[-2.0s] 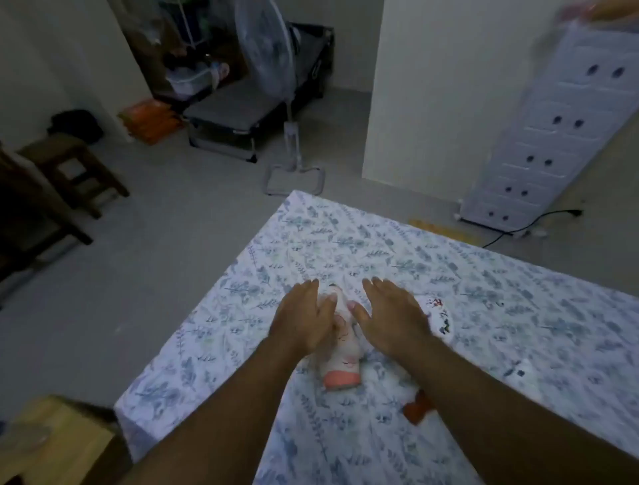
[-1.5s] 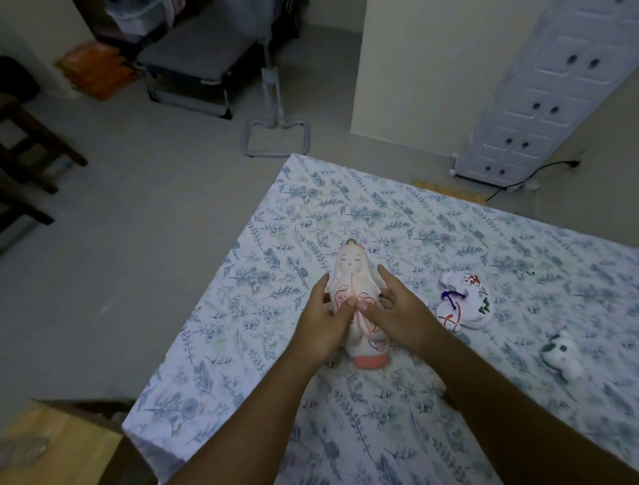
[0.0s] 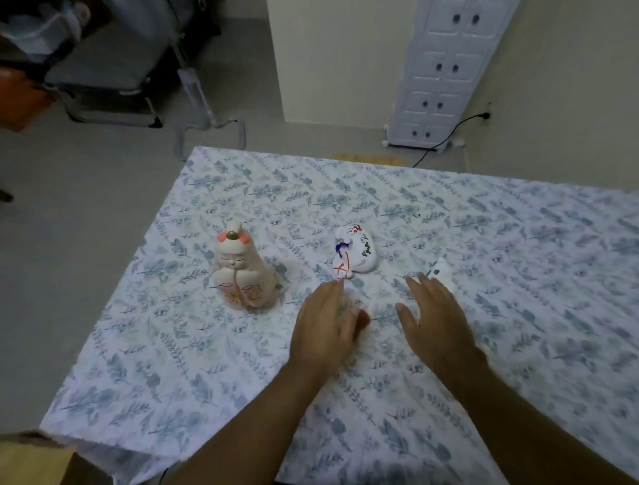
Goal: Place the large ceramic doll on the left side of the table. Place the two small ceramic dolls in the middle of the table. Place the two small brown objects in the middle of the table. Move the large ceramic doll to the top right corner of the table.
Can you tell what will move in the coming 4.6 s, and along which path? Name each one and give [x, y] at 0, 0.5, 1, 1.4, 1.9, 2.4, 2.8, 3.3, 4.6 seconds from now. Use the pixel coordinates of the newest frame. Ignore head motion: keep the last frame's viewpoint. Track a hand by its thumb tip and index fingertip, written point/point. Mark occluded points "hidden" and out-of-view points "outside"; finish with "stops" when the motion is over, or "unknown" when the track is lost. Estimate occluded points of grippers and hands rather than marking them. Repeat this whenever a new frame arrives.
large ceramic doll: [243, 270] [243, 270] [243, 270] [243, 270] [243, 270] [243, 270] [243, 270] [243, 270] [290, 241]
white figurine with purple cord: [353, 250] [362, 246] [378, 249] stops
tiny white ceramic figurine: [440, 273] [433, 272] [419, 265] stops
small brown wooden gourd: [361, 321] [361, 321] [359, 321] [356, 321] [354, 321] [376, 318] [373, 323] [372, 323] hidden
small brown wooden gourd: [458, 355] [458, 355] [458, 355] [458, 355] [473, 357] [423, 322] [415, 331] [418, 332] hidden
left hand: [354, 308]/[339, 281] [371, 258]/[346, 255] [382, 268]/[375, 248] [380, 276]/[360, 247] [363, 326]/[356, 325] [382, 330]/[382, 307] [387, 337]/[384, 320] [388, 344]/[383, 318] [269, 257]/[261, 214]
right hand: [398, 304]/[410, 278] [422, 281]/[436, 259] [407, 277]/[419, 253] [407, 284]/[421, 253] [446, 348]/[473, 348] [401, 329]/[413, 309] [406, 347]/[406, 316] [403, 348]/[412, 334] [283, 275]/[308, 219]

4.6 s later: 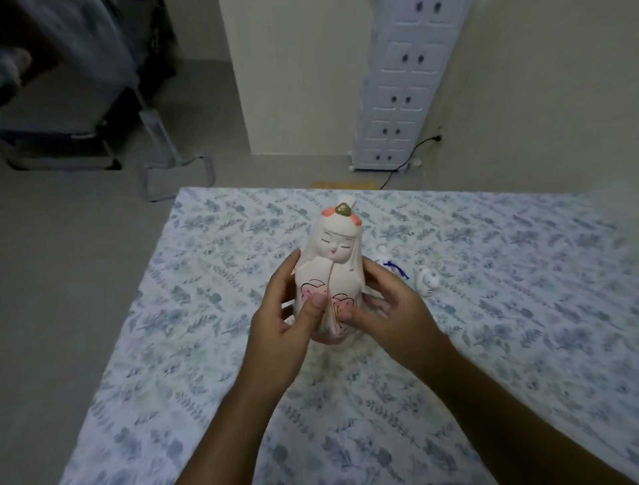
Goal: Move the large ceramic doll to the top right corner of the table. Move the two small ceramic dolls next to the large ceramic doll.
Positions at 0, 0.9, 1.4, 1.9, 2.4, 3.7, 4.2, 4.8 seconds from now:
large ceramic doll: [330, 275] [637, 216] [636, 220] stops
white figurine with purple cord: [387, 268] [387, 268] [387, 268] [387, 268] [387, 268] [633, 278] stops
tiny white ceramic figurine: [428, 281] hidden hidden hidden hidden outside outside outside
left hand: [320, 294]/[299, 253] [619, 202]/[630, 196] [619, 205]/[626, 200] [614, 197]/[611, 189] [447, 273]/[425, 255] [622, 282]/[630, 273] [634, 282]/[631, 260] [631, 285]/[627, 267]
right hand: [334, 309]/[348, 251] [625, 226]/outside [617, 234]/outside [619, 234]/outside [464, 287]/[463, 264] [631, 301]/outside [625, 309]/outside [626, 317]/outside

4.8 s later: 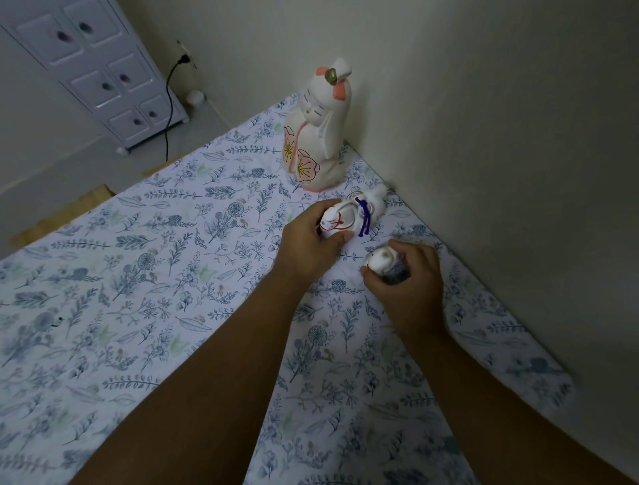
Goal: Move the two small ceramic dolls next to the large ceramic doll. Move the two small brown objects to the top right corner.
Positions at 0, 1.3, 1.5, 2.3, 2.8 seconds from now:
small brown wooden gourd: hidden outside outside [422, 293] [422, 303]
small brown wooden gourd: hidden outside outside [462, 317] [464, 333]
left hand: [349, 234]/[341, 206] outside outside [425, 302]/[424, 277] [429, 317]/[425, 286]
right hand: [364, 273]/[390, 248] outside outside [443, 311]/[449, 299] [439, 333]/[451, 330]

